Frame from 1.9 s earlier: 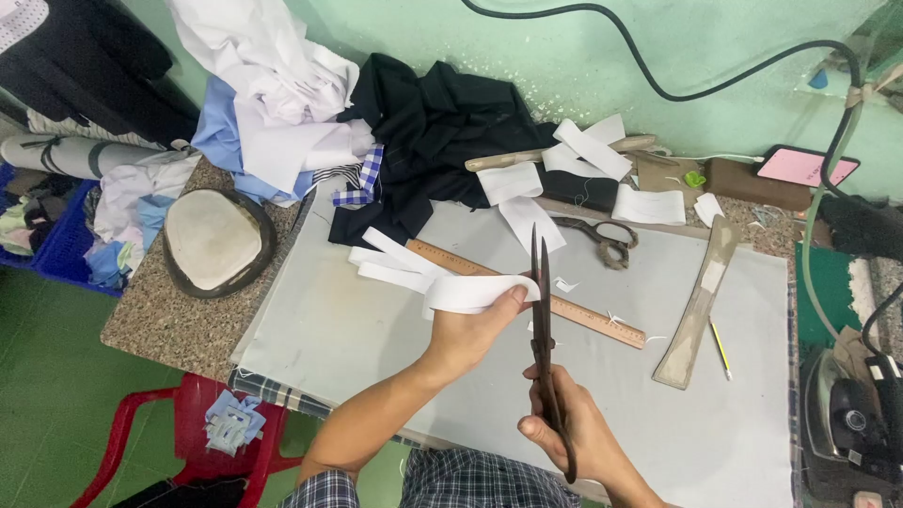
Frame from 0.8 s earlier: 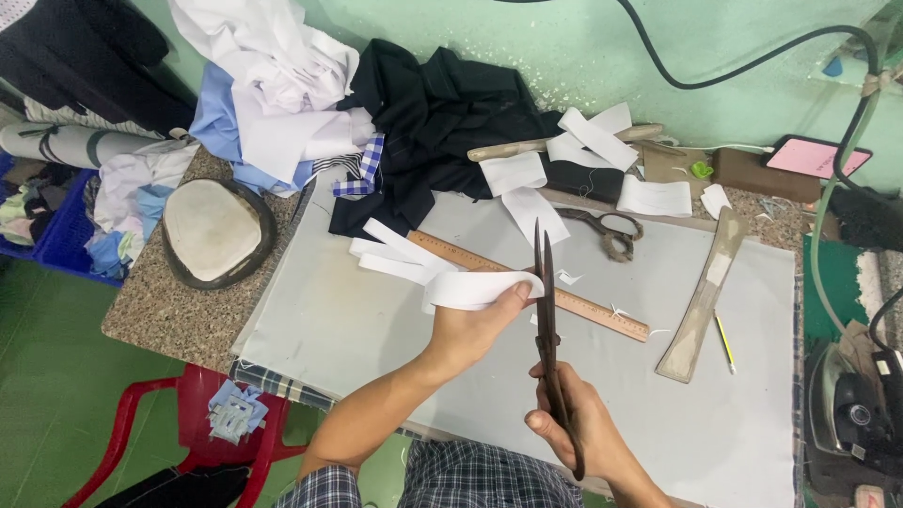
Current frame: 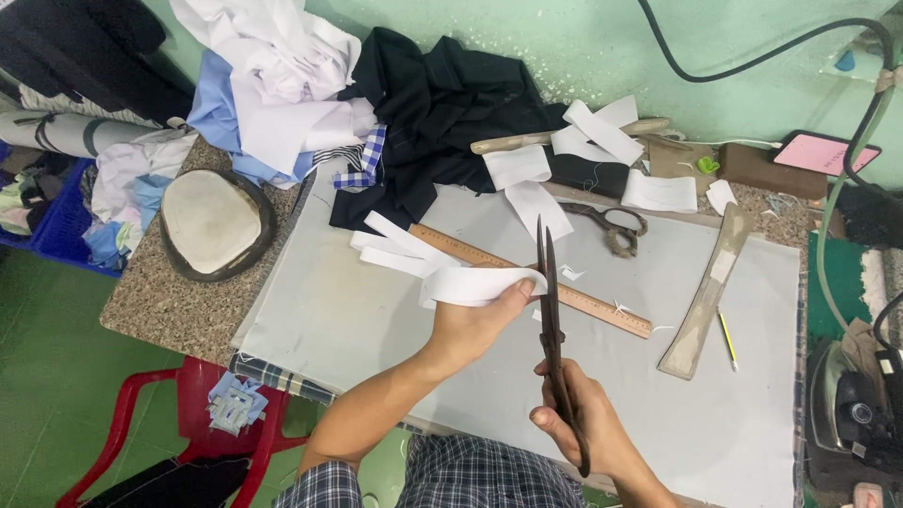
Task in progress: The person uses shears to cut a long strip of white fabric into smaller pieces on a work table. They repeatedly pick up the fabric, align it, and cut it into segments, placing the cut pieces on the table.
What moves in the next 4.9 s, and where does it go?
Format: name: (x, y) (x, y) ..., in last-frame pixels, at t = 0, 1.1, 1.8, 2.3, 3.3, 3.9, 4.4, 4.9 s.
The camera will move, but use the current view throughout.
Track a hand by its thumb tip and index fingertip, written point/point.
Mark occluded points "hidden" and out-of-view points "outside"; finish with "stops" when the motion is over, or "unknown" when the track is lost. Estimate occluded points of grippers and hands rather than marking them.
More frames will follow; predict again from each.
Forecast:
left hand: (527, 283)/(532, 280) (527, 283)/(527, 286) (526, 284)/(527, 283) (526, 284)/(525, 285) (524, 288)/(520, 299) (524, 292)/(521, 297) (523, 294)/(519, 304) (522, 295)/(507, 308)
right hand: (533, 412)/(534, 378) (538, 411)/(541, 380) (541, 412)/(548, 382) (545, 413)/(551, 381) (553, 413)/(558, 383) (555, 413)/(560, 385) stops

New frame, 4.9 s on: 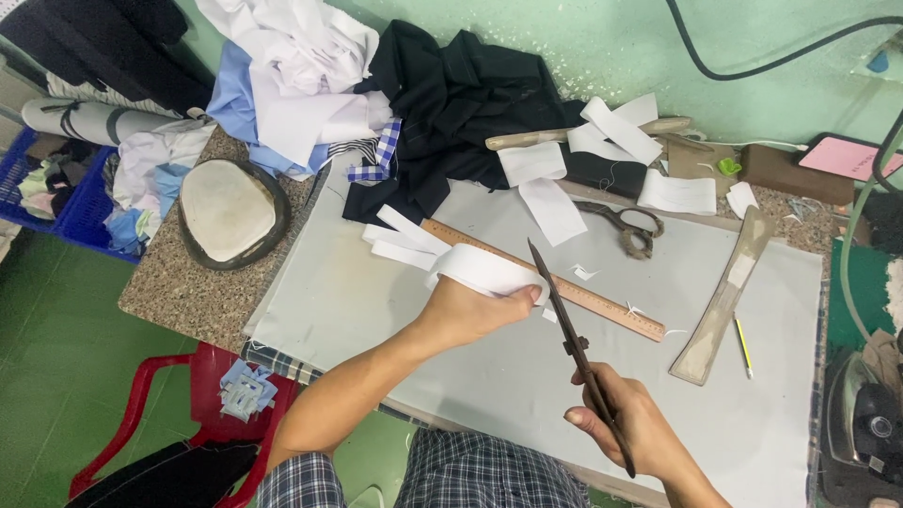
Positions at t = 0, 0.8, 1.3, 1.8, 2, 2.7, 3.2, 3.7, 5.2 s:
large dark tailor's shears: (576, 347) (577, 350) (577, 353) (584, 355) (582, 351) (573, 442) (537, 442) (536, 436) (592, 392)
narrow white fabric strip: (483, 270) (484, 270) (482, 271) (442, 242) (435, 259) (437, 347) (436, 348) (437, 348) (455, 359)
left hand: (535, 292)/(519, 304) (532, 295)/(514, 308) (533, 297)/(507, 311) (473, 263)/(475, 260) (461, 271)/(467, 269) (475, 406)/(458, 394) (486, 413)/(466, 376) (484, 412)/(464, 376) (427, 322)/(422, 322)
right hand: (568, 411)/(575, 388) (570, 416)/(577, 393) (570, 418)/(578, 392) (587, 419)/(583, 398) (582, 405)/(581, 394) (590, 503)/(592, 491) (565, 485)/(572, 500) (561, 483)/(566, 490) (586, 444)/(601, 437)

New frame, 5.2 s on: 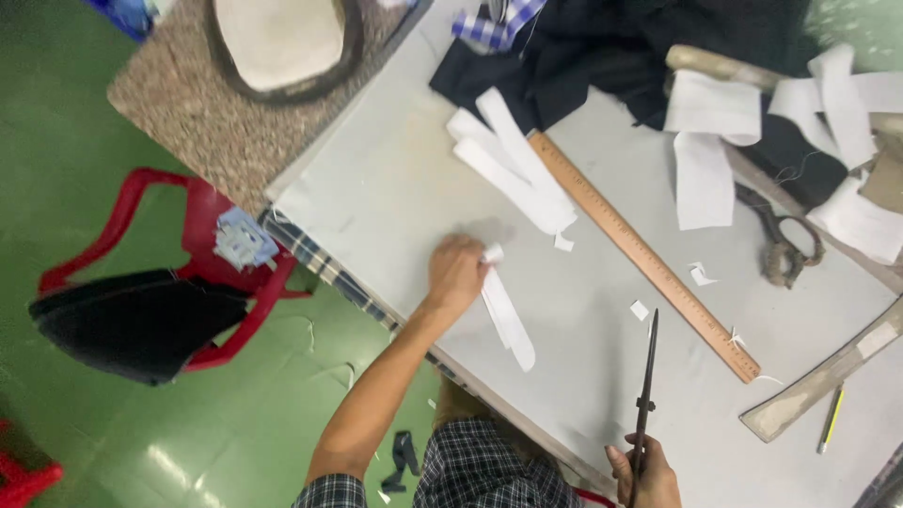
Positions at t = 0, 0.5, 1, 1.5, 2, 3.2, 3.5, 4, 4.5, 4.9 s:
large dark tailor's shears: (645, 405) (649, 389) (748, 343) (751, 356) stops
narrow white fabric strip: (505, 313) (521, 185) (519, 203) (676, 438) (687, 469) (774, 457) (617, 326) (541, 331) (692, 442) (692, 442)
narrow white fabric strip: (501, 179) (501, 179) (501, 179) (501, 179) (501, 179) (501, 179) (501, 179) (501, 179) (550, 262) (535, 317)
left hand: (490, 262)/(483, 260) (495, 165)/(447, 116) (476, 182)/(478, 177) (597, 358)/(635, 364) (581, 395)/(607, 351) (643, 358)/(645, 363) (520, 187)/(538, 204) (378, 132)/(378, 120) (533, 283)/(543, 262) (488, 212)/(513, 213)
right hand: (610, 447)/(625, 443) (602, 407)/(627, 420) (701, 384)/(735, 369) (618, 396)/(623, 395) (606, 359)/(612, 324) (727, 441)/(759, 336) (588, 383)/(582, 359) (595, 404)/(616, 377) (613, 394)/(668, 377) (561, 410)/(560, 384)

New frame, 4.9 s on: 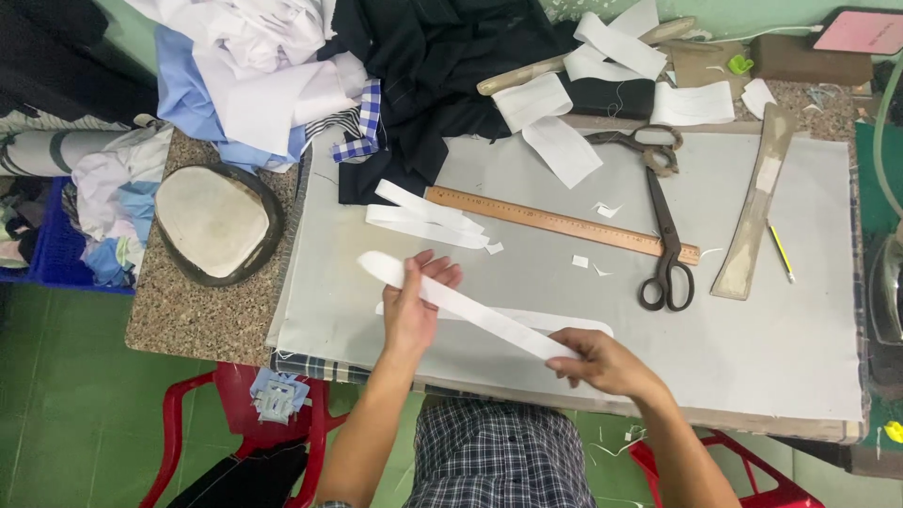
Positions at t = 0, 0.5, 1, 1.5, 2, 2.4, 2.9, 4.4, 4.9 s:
narrow white fabric strip: (420, 226) (420, 226) (424, 230) (446, 319) (531, 329) (540, 374) (497, 309) hidden hidden
narrow white fabric strip: (427, 207) (427, 207) (427, 207) (427, 207) (427, 207) (427, 207) (427, 207) (501, 311) (503, 314)
left hand: (409, 261)/(429, 252) (423, 240)/(418, 226) (389, 233)/(371, 210) (467, 280)/(464, 292) (457, 334)/(471, 309) (553, 357)/(544, 357) (404, 281)/(403, 284) (425, 284)/(429, 288) (495, 318)/(487, 276)
right hand: (551, 367)/(542, 349) (583, 316)/(601, 294) (570, 319)/(580, 301) (519, 327)/(535, 282) (615, 295)/(596, 286) (568, 313)/(536, 326) (582, 345)/(581, 347) (599, 336)/(598, 324) (570, 319)/(583, 301)

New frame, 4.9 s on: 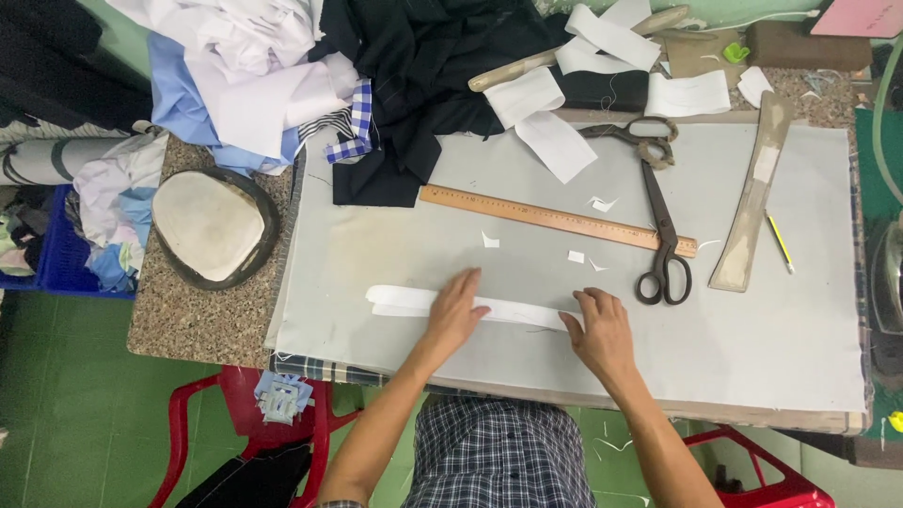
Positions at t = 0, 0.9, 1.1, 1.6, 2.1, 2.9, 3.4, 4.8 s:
large dark tailor's shears: (665, 236) (665, 236) (665, 236) (665, 236) (665, 236) (665, 236) (666, 236) (700, 346)
narrow white fabric strip: (497, 309) (530, 294) (553, 276) (663, 112) (700, 46) stops
wide white fabric strip with pencil marks: (687, 95) (687, 95) (687, 95) (687, 95) (681, 100) (467, 315) (465, 309) (481, 305)
left hand: (489, 313)/(480, 271) (533, 254)/(545, 269) (566, 249)/(572, 264) (621, 125)/(618, 125) (569, 126)/(570, 125) (439, 264)/(447, 260) (452, 261)/(416, 236) (548, 332)/(532, 302)
right hand: (564, 313)/(577, 294) (528, 319)/(526, 297) (547, 292)/(546, 294) (690, 89)/(682, 103) (715, 93)/(729, 95) (516, 383)/(506, 343) (662, 288)/(684, 266) (748, 390)/(719, 382)

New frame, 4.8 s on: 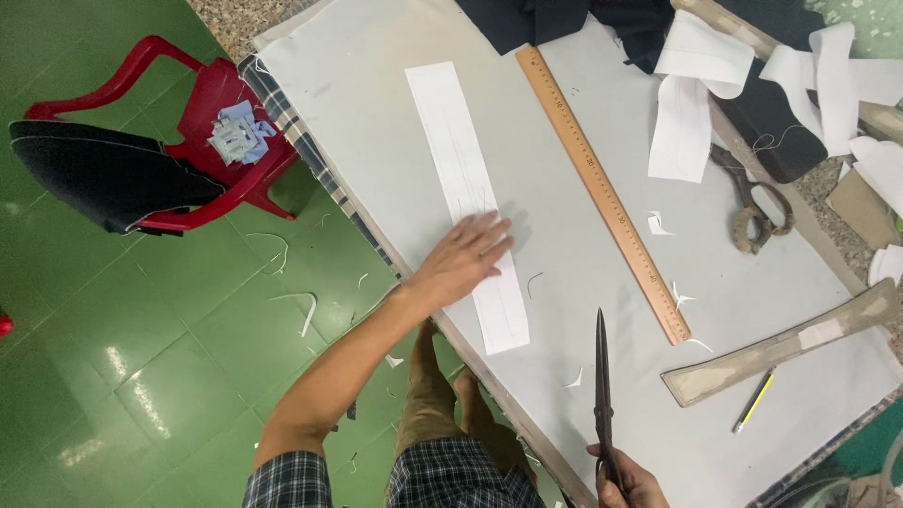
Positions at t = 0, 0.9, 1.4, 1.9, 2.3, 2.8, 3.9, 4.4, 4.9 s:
large dark tailor's shears: (602, 413) (666, 363) (618, 383) (545, 434) (540, 412) (558, 410) (516, 394) (519, 395) (525, 397)
wide white fabric strip with pencil marks: (468, 205) (521, 288) (457, 156) (463, 190) (461, 201) (461, 210) (464, 230) stops
left hand: (499, 278)/(513, 241) (479, 172)/(487, 173) (508, 239)/(507, 187) (473, 365)/(479, 359) (478, 323)/(480, 333) (485, 342)/(489, 341) (488, 347)/(495, 349) stops
right hand: (602, 478)/(584, 452) (640, 407)/(631, 387) (594, 433)/(591, 410) (568, 479)/(545, 444) (571, 456)/(533, 457) (583, 467)/(552, 464) (520, 449)/(501, 433) (520, 448)/(506, 438) (524, 447)/(515, 436)

